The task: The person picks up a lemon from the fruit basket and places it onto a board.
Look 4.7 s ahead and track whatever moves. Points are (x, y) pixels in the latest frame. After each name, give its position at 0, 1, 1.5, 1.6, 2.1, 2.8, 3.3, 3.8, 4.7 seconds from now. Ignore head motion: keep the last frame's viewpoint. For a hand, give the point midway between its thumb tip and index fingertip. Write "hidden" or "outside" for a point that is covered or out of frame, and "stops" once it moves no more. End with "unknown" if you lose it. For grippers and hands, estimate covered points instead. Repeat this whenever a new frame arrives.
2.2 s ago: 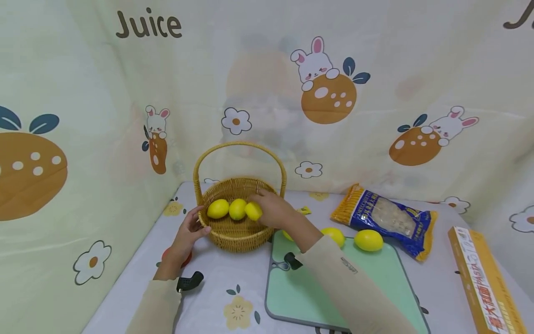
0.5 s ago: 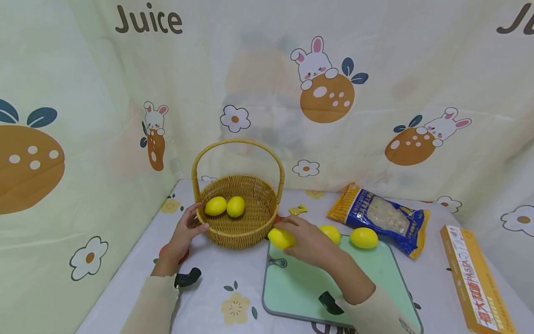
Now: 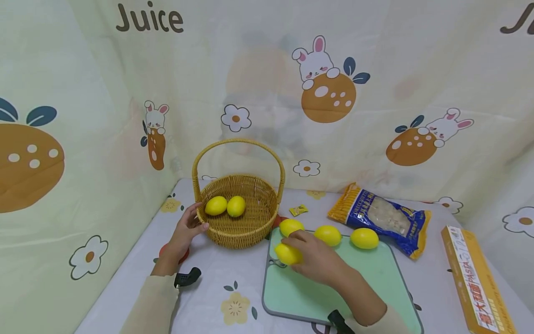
yellow lemon: (289, 253) (289, 275) (290, 278) (289, 277) (289, 273) (289, 268) stops
right hand: (294, 251) (294, 272) (294, 275) (293, 274) (290, 270) (285, 257) (272, 236) (255, 212) (244, 208)

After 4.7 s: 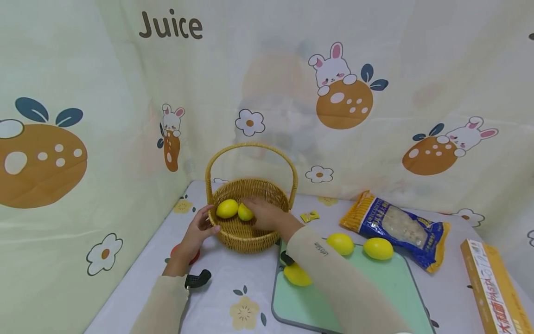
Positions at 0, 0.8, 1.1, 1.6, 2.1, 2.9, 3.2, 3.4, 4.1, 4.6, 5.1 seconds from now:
yellow lemon: (245, 212) (246, 220) (248, 220) (259, 218) (270, 217) (294, 225) (304, 232) (310, 235) (329, 257) (342, 272) (348, 280)
right hand: (255, 211) (256, 216) (256, 214) (266, 217) (277, 216) (299, 224) (309, 231) (314, 235) (333, 257) (345, 270) (350, 279)

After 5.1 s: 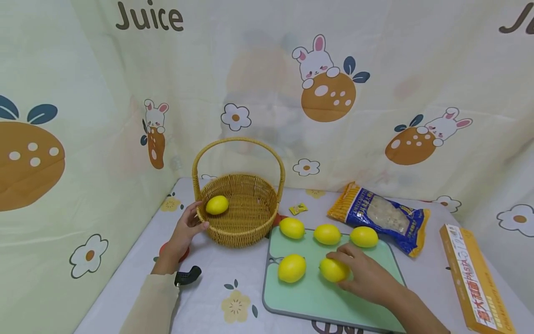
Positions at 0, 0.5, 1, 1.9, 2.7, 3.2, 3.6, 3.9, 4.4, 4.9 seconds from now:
right hand: (337, 268) (338, 273) (335, 272) (326, 263) (290, 231) (261, 212) (244, 202) (233, 202) (218, 206) (223, 209)

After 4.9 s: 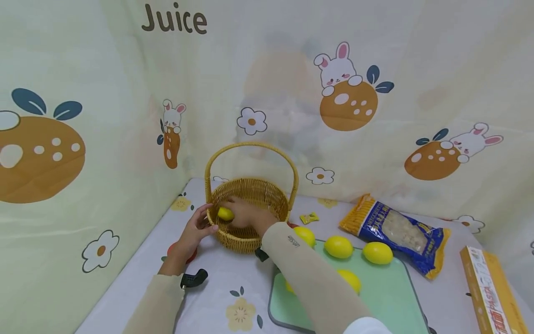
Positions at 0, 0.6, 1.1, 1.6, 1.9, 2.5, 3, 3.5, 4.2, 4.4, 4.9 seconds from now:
yellow lemon: (225, 213) (231, 216) (241, 211) (253, 210) (263, 212) (288, 218) (307, 222) (329, 228) (362, 239) (370, 244) (389, 257)
right hand: (233, 212) (240, 211) (251, 210) (261, 209) (270, 212) (291, 219) (311, 222) (330, 227) (360, 237) (368, 241) (386, 253)

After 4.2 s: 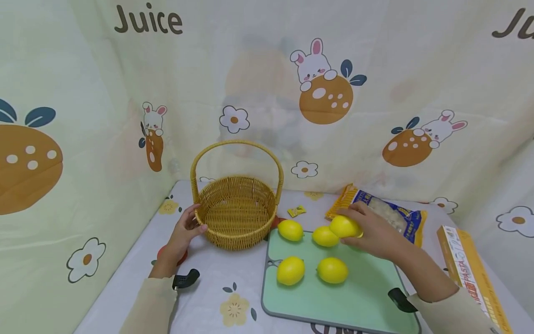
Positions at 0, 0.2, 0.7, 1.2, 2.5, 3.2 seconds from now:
yellow lemon: (345, 226) (353, 230) (371, 242) (380, 256) (381, 284) (381, 285)
right hand: (344, 225) (351, 228) (368, 238) (376, 253) (376, 280) (375, 280)

